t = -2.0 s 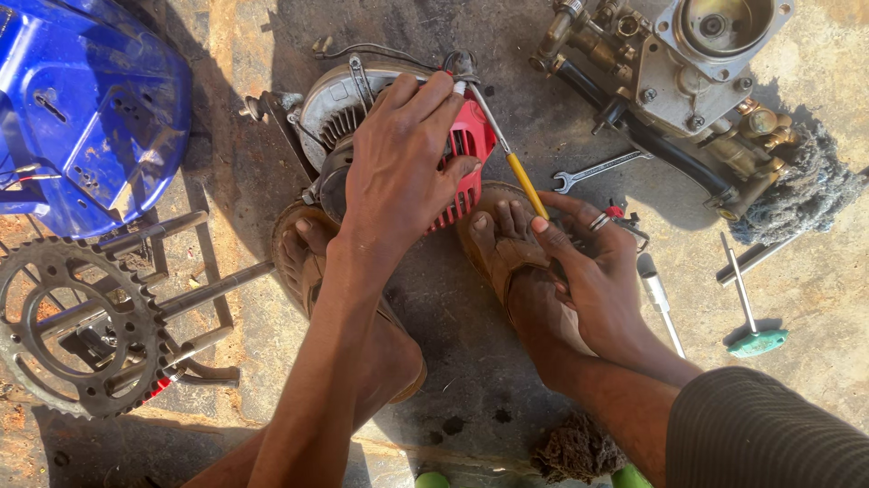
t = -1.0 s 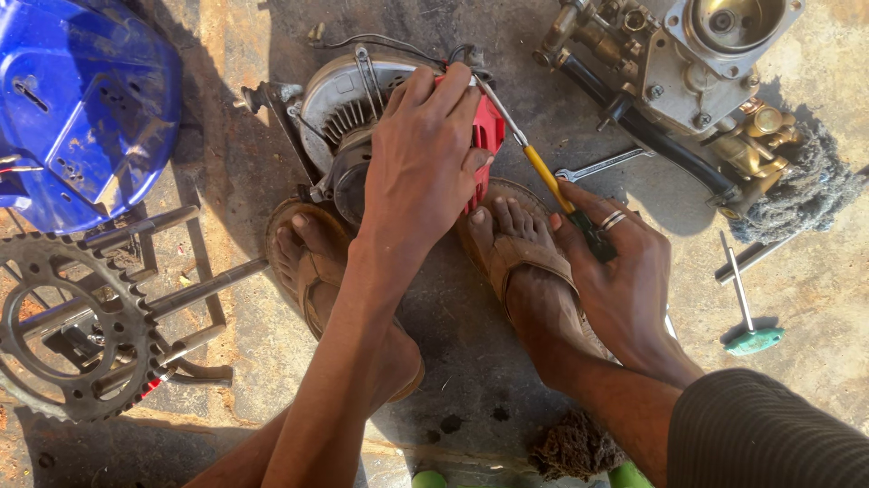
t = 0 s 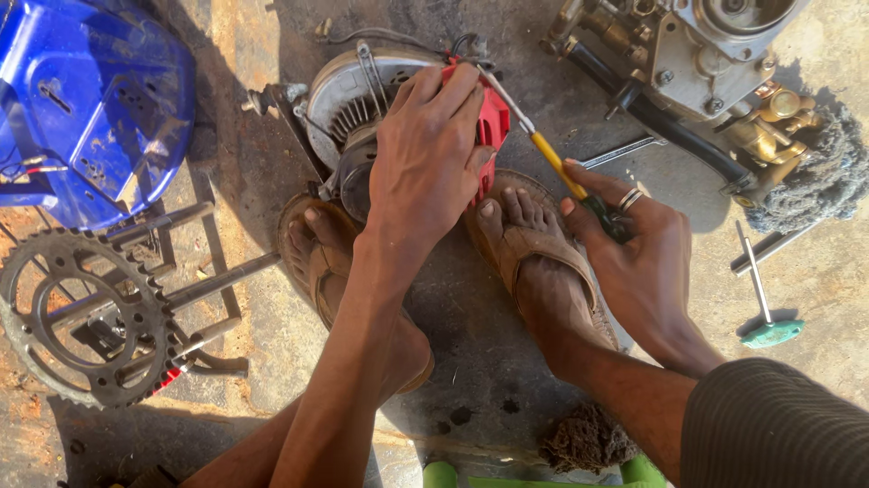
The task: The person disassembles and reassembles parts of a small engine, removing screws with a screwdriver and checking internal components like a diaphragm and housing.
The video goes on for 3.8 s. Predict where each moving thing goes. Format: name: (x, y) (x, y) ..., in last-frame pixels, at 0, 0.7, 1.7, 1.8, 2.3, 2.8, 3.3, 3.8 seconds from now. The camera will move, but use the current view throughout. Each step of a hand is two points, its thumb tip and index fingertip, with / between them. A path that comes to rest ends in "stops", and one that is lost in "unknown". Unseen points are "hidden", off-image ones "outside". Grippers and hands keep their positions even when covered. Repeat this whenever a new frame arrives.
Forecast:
small engine with red cover: (391, 136) (399, 109) (431, 100) (424, 98) (437, 126) (415, 142) (397, 140) (420, 116)
yellow and green screwdriver: (557, 163) (602, 32) (707, 142) (711, 148) (789, 151) (736, 180) stops
left hand: (489, 153)/(480, 94) (488, 179)/(492, 122) (494, 167)/(495, 117) (480, 165)/(480, 122) (501, 187)/(489, 171) (496, 206)/(475, 188) (466, 176)/(439, 162) (367, 121)/(374, 104)
right hand: (571, 211)/(575, 173) (607, 105)/(630, 44) (723, 206)/(732, 154) (731, 214)/(736, 169) (823, 215)/(828, 182) (675, 221)/(679, 199) (460, 199)/(496, 89) (475, 183)/(487, 28)

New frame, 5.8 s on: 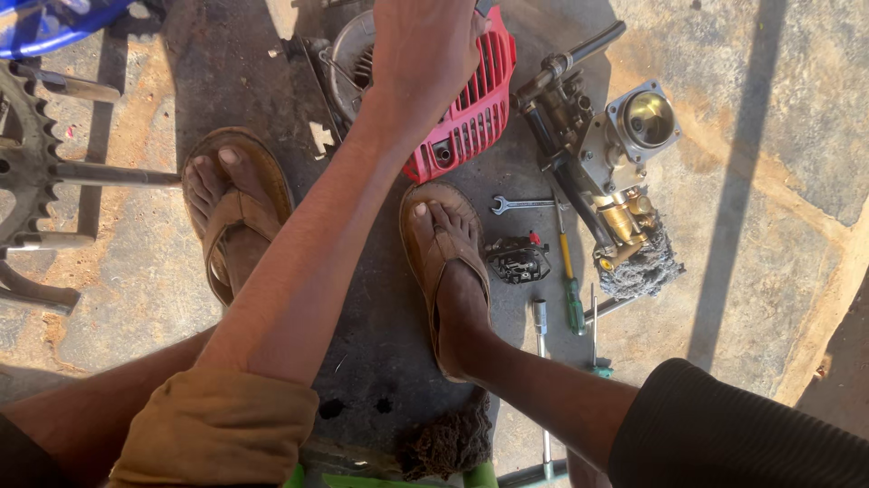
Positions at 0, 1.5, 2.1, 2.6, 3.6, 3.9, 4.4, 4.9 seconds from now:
teal T-handle wrench: (599, 369) (652, 201) (620, 94) (606, 75) (533, 75) (510, 41) (530, 64) (547, 84)
right hand: (384, 209)/(381, 194) (602, 183)/(592, 190) (562, 63)/(554, 86) (548, 55)/(568, 54) (509, 68)/(517, 57) (509, 36)/(492, 16) (459, 121)/(457, 131) (508, 109)/(552, 56)

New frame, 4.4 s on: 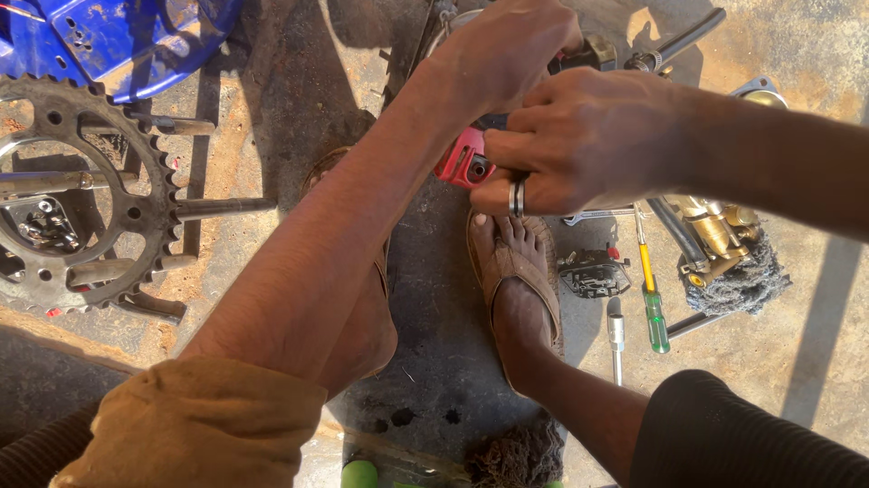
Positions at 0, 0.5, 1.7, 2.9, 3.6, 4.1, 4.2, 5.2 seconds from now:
small engine with red cover: (486, 108) (504, 97) (505, 84) (503, 87) stops
teal T-handle wrench: (587, 91) (600, 110) (591, 104) (599, 140) (624, 94) (621, 137) (626, 98) (637, 59)
left hand: (556, 71)/(559, 38) (562, 50)/(556, 4) (553, 26)/(522, 3) (551, 27)/(525, 5) (552, 12)/outside (598, 107)/(604, 105) (600, 102)/(597, 106) (588, 88)/(599, 78)
right hand: (514, 149)/(511, 160) (566, 140)/(619, 80) (663, 119)/(574, 102) (617, 125)/(580, 105) (645, 85)/(620, 95) (632, 120)/(607, 111) (637, 105)/(629, 88) (685, 93)/(627, 90)

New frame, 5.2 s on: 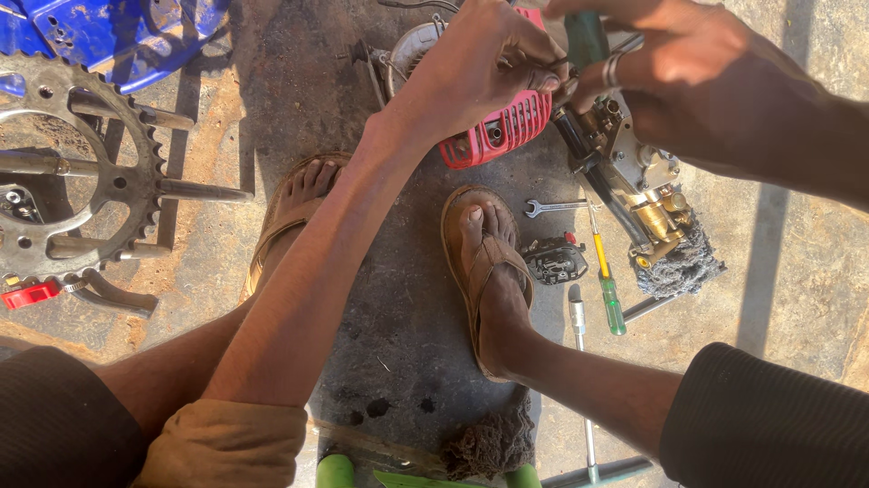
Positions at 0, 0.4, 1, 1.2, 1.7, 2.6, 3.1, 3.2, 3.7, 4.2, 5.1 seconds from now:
teal T-handle wrench: (587, 43) (588, 63) (581, 38) (590, 36) (592, 55) (570, 56) (577, 68) (577, 81) (572, 60) (578, 65) (591, 84)
left hand: (547, 72)/(556, 63) (546, 73)/(544, 49) (547, 72)/(542, 50) (551, 75)/(543, 52) (540, 80)/(542, 81) (551, 83)/(549, 71) (552, 80)/(559, 76) (554, 78)/(563, 69) (557, 81)/(551, 68) (537, 84)/(560, 75) (555, 94)/(569, 78)
right hand: (626, 69)/(580, 69) (622, 67)/(607, 36) (626, 44)/(602, 36) (621, 82)/(633, 65) (633, 50)/(645, 29) (610, 107)/(604, 81) (621, 74)/(634, 64) (609, 67)/(617, 50) (614, 96)/(594, 72) (631, 75)/(618, 65) (617, 115)/(601, 105)

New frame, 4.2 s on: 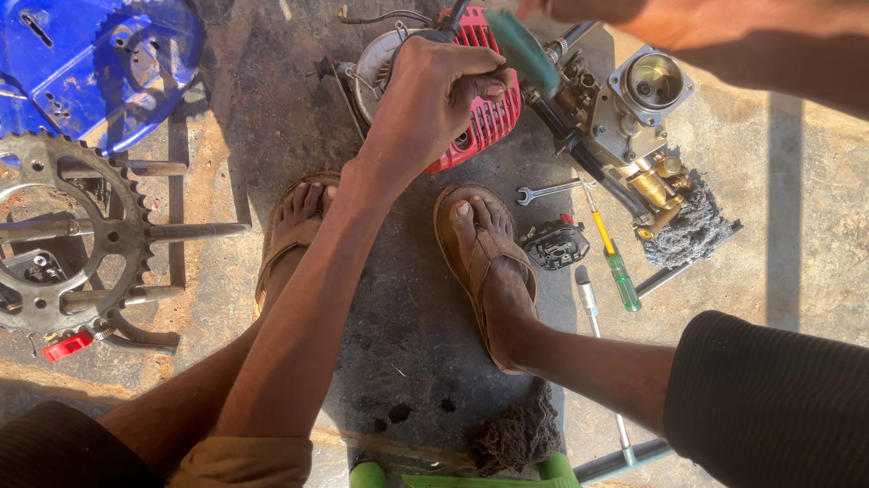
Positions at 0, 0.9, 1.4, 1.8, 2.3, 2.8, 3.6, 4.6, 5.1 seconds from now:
teal T-handle wrench: (524, 53) (543, 70) (538, 74) (525, 75) (517, 84) (512, 73) (505, 73) (517, 97) (492, 54)
left hand: (488, 79)/(508, 67) (505, 87)/(515, 69) (506, 84)/(508, 73) (508, 86)/(505, 72) (482, 86)/(499, 72) (501, 86)/(489, 76) (502, 89)/(492, 79) (491, 91)/(501, 80) (492, 91)/(502, 72)
right hand: (583, 52)/(572, 43) (576, 95)/(561, 86) (599, 60)/(577, 29) (564, 103)/(531, 71) (542, 61)/(516, 51) (548, 109)/(557, 97) (569, 94)/(572, 89) (552, 96)/(577, 99) (532, 97)/(519, 88)

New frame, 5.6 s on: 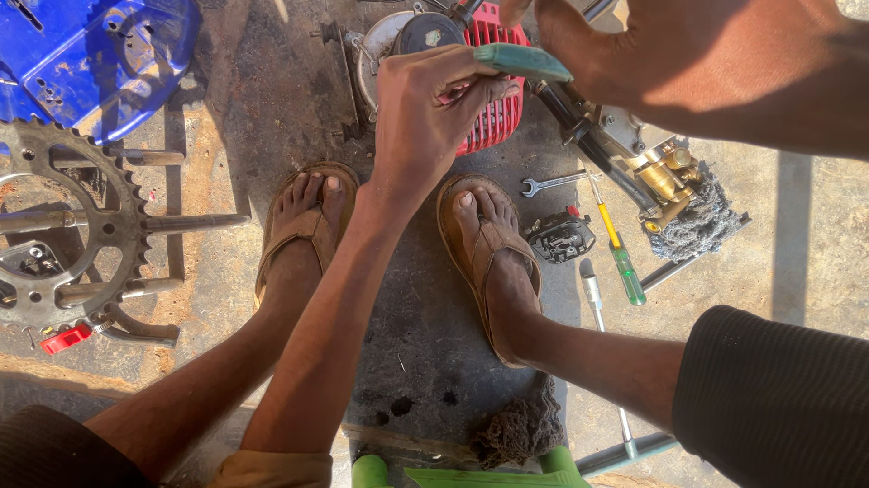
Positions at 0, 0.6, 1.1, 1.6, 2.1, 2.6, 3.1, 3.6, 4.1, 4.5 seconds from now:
left hand: (502, 81)/(507, 63) (482, 82)/(510, 66) (495, 79)/(495, 70) (485, 75)/(515, 52) (498, 75)/(495, 57) (477, 73)/(501, 64) (506, 87)/(495, 74) (503, 76)/(495, 74) (474, 84)/(500, 67) (508, 76)/(487, 69)
right hand: (558, 37)/(566, 26) (587, 58)/(592, 53) (593, 58)/(598, 54) (592, 56)/(600, 51) (595, 53)/(604, 50) (594, 55)/(605, 50) (596, 52)/(606, 48) (597, 50)/(608, 46) (592, 47)/(603, 42) (595, 43)/(602, 38)

